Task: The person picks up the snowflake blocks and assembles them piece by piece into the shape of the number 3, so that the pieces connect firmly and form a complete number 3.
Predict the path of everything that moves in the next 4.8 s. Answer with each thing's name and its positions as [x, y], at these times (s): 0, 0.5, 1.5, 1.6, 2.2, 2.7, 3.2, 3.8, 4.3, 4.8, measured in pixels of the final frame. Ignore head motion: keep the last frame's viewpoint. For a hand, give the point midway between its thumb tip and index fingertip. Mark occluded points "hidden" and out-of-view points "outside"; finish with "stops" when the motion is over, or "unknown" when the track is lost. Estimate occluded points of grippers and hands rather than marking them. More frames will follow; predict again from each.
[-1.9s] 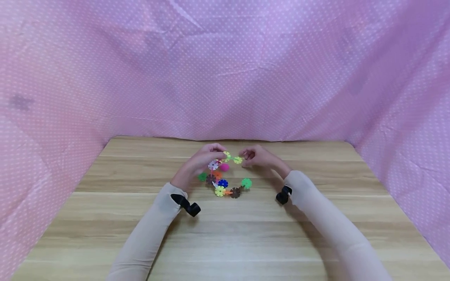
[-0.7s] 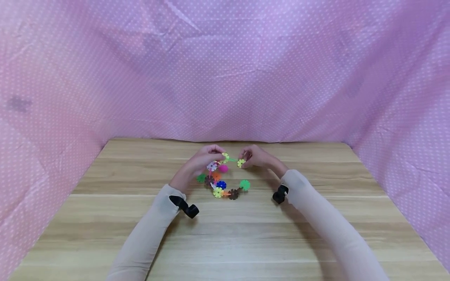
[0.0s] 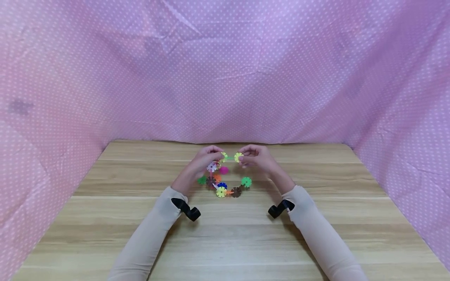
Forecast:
multicolored snowflake block chain: [221, 180] [222, 179] [222, 178] [222, 178] [223, 178] [223, 178] [216, 183] [208, 185] stops
yellow snowflake block: [239, 158] [237, 158] [237, 157] [237, 157] [237, 157] [236, 156] [230, 162] [222, 164] stops
right hand: [238, 156] [236, 157] [236, 156] [236, 156] [236, 155] [235, 153] [234, 155] [228, 171] stops

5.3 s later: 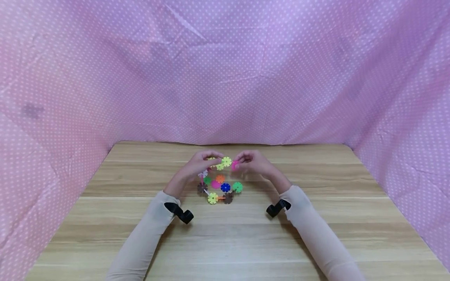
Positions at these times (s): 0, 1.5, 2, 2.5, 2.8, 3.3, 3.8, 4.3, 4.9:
multicolored snowflake block chain: [214, 184] [218, 182] [217, 183] [218, 184] [217, 183] [210, 183] [199, 176] stops
yellow snowflake block: [226, 162] [227, 160] [228, 161] [228, 162] [227, 161] [222, 162] [209, 156] [205, 152] [205, 152]
pink snowflake block: [236, 165] [236, 160] [235, 160] [235, 161] [234, 161] [229, 162] [214, 157] [210, 152] [211, 152]
left hand: [220, 160] [221, 160] [221, 160] [222, 160] [221, 160] [215, 161] [202, 155] [197, 152] [198, 151]
right hand: [233, 166] [234, 160] [232, 161] [232, 162] [231, 162] [231, 162] [231, 179] [224, 189] [230, 188]

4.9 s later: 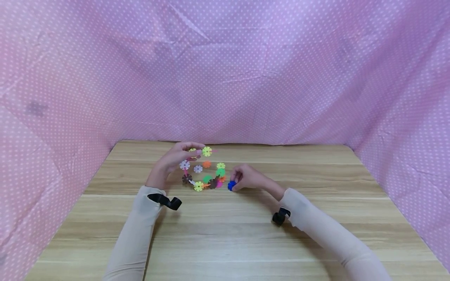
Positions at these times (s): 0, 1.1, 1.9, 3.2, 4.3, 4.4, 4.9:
multicolored snowflake block chain: [199, 173] [214, 176] [217, 175] stops
yellow snowflake block: [207, 151] [221, 154] stops
pink snowflake block: [213, 151] [228, 155] stops
blue snowflake block: [232, 185] [240, 156] [237, 153] stops
left hand: [200, 150] [215, 154] [216, 154] [224, 155] stops
right hand: [231, 187] [240, 157] [237, 152] stops

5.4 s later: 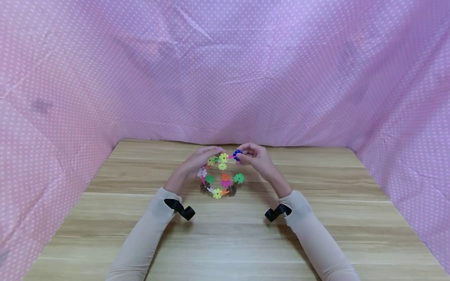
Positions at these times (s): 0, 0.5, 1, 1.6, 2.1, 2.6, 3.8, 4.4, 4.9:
multicolored snowflake block chain: [218, 176] [222, 180] [223, 183] [224, 186] [224, 186] [223, 188] [206, 169] [208, 166] [207, 165]
green snowflake block: [218, 159] [222, 164] [225, 165] [229, 168] [230, 168] [227, 172] [218, 164] [220, 162] [220, 161]
yellow snowflake block: [224, 158] [229, 162] [231, 166] [236, 169] [237, 169] [233, 175] [220, 171] stops
pink snowflake block: [231, 157] [236, 161] [239, 165] [242, 171] [244, 172] [239, 178] [222, 178] stops
blue snowflake block: [238, 155] [243, 160] [245, 165] [250, 172] [251, 172] [247, 181] [223, 184] stops
left hand: [221, 152] [226, 156] [227, 166] [227, 165] [222, 173] [228, 179] [215, 171] stops
right hand: [236, 154] [232, 161] [233, 165] [240, 172] [241, 173] [237, 179] [234, 187] [224, 177] [228, 177]

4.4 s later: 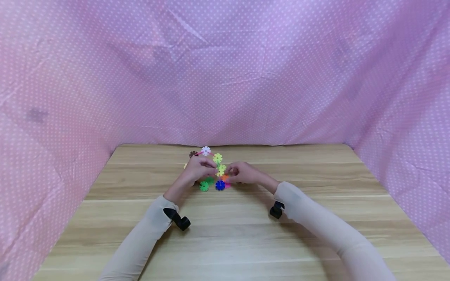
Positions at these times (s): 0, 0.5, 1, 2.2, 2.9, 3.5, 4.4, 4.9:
orange snowflake block: [225, 178] [229, 176] [233, 172] [228, 165] stops
right hand: [223, 179] [228, 179] [233, 173] [226, 167] [225, 168] [225, 168] [225, 169] [230, 172]

